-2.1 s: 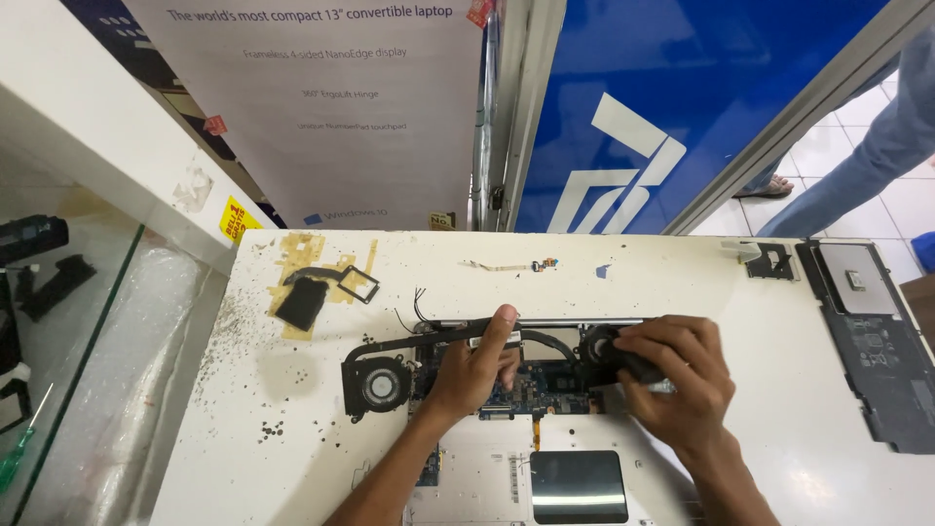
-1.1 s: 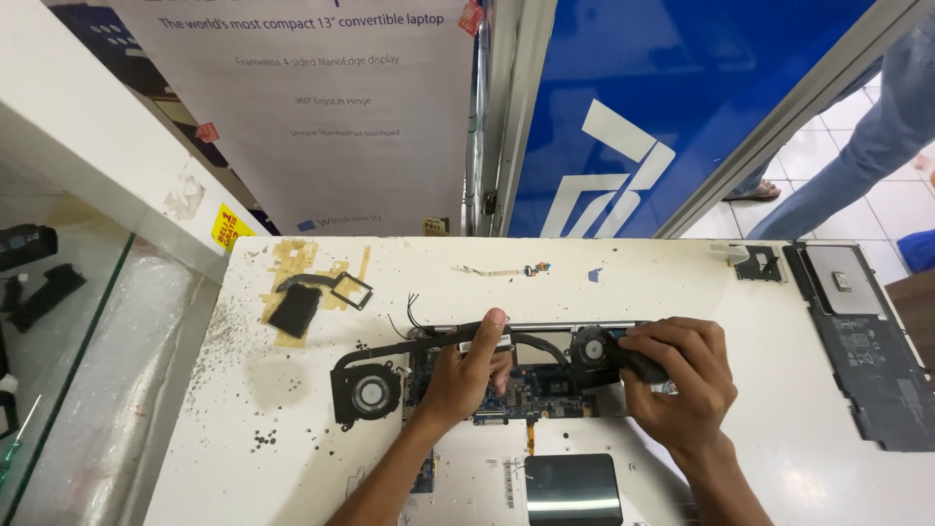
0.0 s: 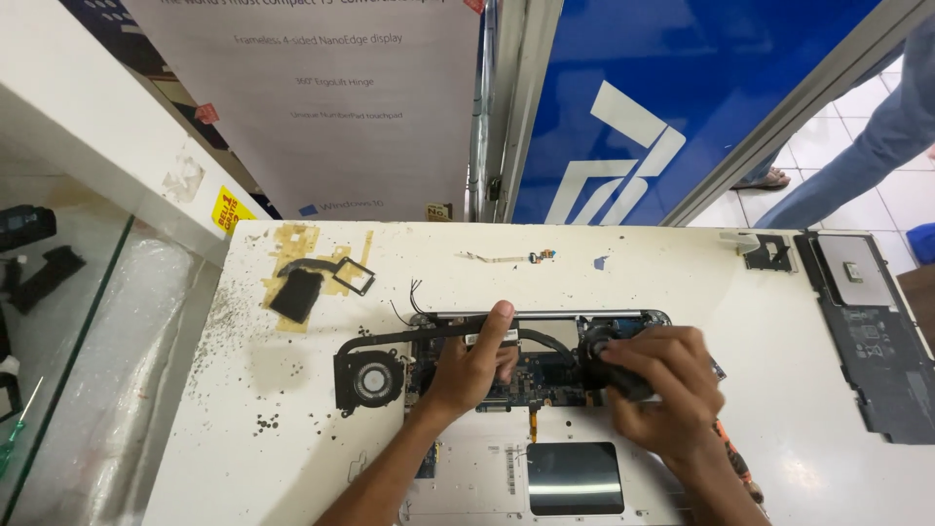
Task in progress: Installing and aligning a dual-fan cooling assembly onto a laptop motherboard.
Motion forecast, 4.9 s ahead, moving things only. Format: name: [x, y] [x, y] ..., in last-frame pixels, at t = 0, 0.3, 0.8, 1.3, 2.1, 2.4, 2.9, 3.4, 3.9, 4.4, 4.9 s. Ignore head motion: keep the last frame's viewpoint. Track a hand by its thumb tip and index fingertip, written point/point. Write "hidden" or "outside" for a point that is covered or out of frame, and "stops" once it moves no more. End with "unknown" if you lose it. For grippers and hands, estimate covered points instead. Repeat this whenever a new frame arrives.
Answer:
black rectangular cleaning brush: [621, 374] [645, 358] [641, 353] [644, 342] [637, 340] [635, 341] [622, 376] [620, 354] [622, 354] [629, 340] [637, 335]
right hand: [612, 374]/[607, 356] [642, 354]/[627, 347] [637, 350]/[625, 339] [626, 341]/[618, 334] [610, 351]/[605, 336] [617, 354]/[609, 341] [603, 375]/[597, 368] [609, 363]/[599, 349] [608, 361]/[593, 350] [633, 344]/[597, 346] [630, 344]/[608, 340]

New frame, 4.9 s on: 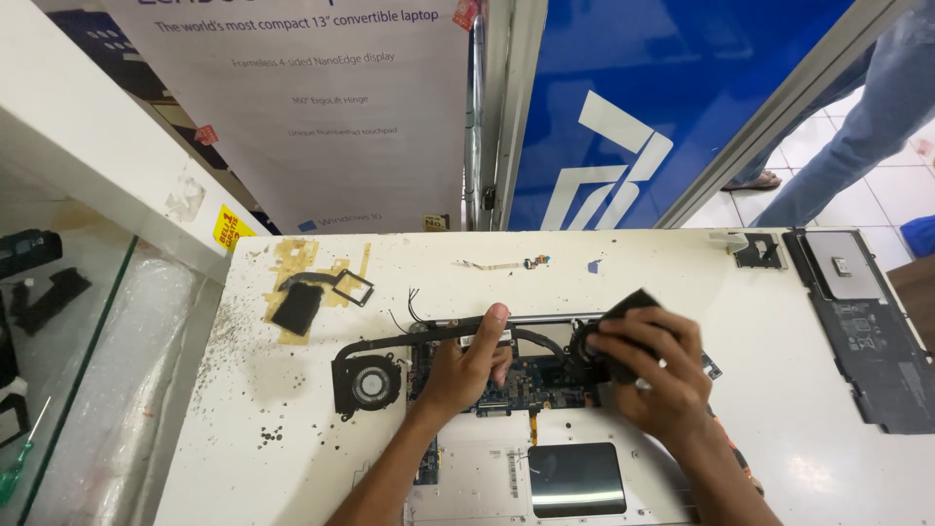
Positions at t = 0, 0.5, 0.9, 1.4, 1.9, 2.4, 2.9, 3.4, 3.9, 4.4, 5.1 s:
black dual-fan cooling assembly: [470, 330] [469, 329] [469, 329] [469, 328] [468, 327] [460, 324] [453, 321] [448, 319] [445, 320] [435, 321] [454, 333]
black rectangular cleaning brush: [628, 333] [643, 320] [630, 332] [659, 331] [618, 348] [621, 338] [642, 326] [649, 338] [630, 349] [704, 317] [633, 341]
left hand: [504, 318]/[493, 385] [505, 317]/[491, 385] [501, 315]/[495, 384] [501, 315]/[497, 385] [499, 314]/[496, 385] [491, 310]/[494, 376] [483, 304]/[490, 372] [476, 300]/[487, 371] [471, 298]/[481, 370] [455, 299]/[473, 366] [475, 313]/[485, 380]
right hand: [622, 343]/[600, 339] [629, 342]/[615, 331] [610, 351]/[600, 340] [631, 343]/[620, 343] [608, 360]/[591, 357] [602, 360]/[600, 341] [621, 351]/[613, 335] [634, 357]/[621, 346] [602, 370]/[601, 350] [699, 314]/[693, 305] [627, 351]/[612, 347]

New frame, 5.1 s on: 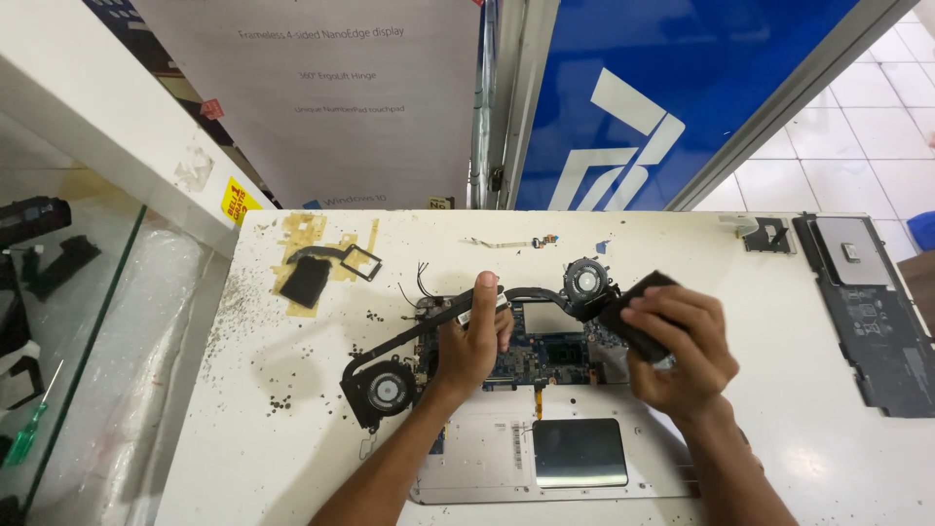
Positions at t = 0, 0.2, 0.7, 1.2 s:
black dual-fan cooling assembly: [463, 304] [455, 297] [452, 293] [448, 291]
black rectangular cleaning brush: [643, 314] [653, 295] [664, 297] [636, 312]
left hand: [485, 284]/[493, 351] [479, 281]/[489, 348] [471, 275]/[482, 341] [469, 274]/[481, 341]
right hand: [636, 324]/[621, 319] [644, 307]/[633, 302] [655, 301]/[644, 298] [624, 318]/[619, 313]

